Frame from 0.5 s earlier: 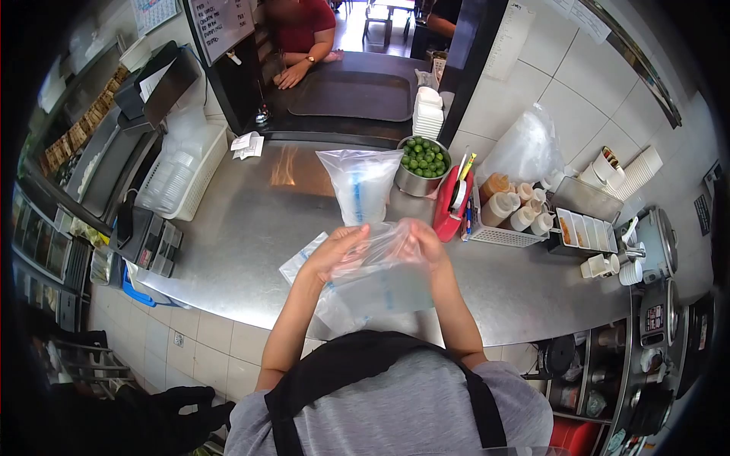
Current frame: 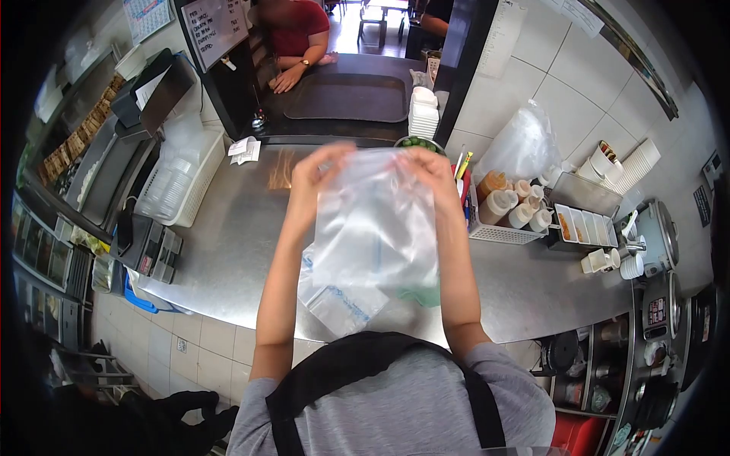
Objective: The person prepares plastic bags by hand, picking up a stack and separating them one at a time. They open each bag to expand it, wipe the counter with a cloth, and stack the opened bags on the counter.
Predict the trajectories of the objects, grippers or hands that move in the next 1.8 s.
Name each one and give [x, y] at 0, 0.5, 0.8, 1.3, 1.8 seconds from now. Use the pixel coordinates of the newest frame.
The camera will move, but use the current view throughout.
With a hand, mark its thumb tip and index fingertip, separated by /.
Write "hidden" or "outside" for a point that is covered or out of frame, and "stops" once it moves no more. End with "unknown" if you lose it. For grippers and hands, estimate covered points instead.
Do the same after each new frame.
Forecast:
clear plastic bag with blue print: [376, 222] [373, 190] [359, 195] [358, 200] [357, 212]
stack of opened plastic bags: [354, 196] [354, 196] [354, 196] [359, 204] [361, 211]
left hand: [349, 169]/[351, 155] [341, 184]/[344, 179] [341, 204]/[346, 200] [340, 210]/[346, 210] [346, 227]/[344, 219]
right hand: [401, 164]/[397, 161] [374, 189]/[375, 178] [375, 195]/[375, 192] [375, 200]/[373, 197] [376, 214]/[382, 205]

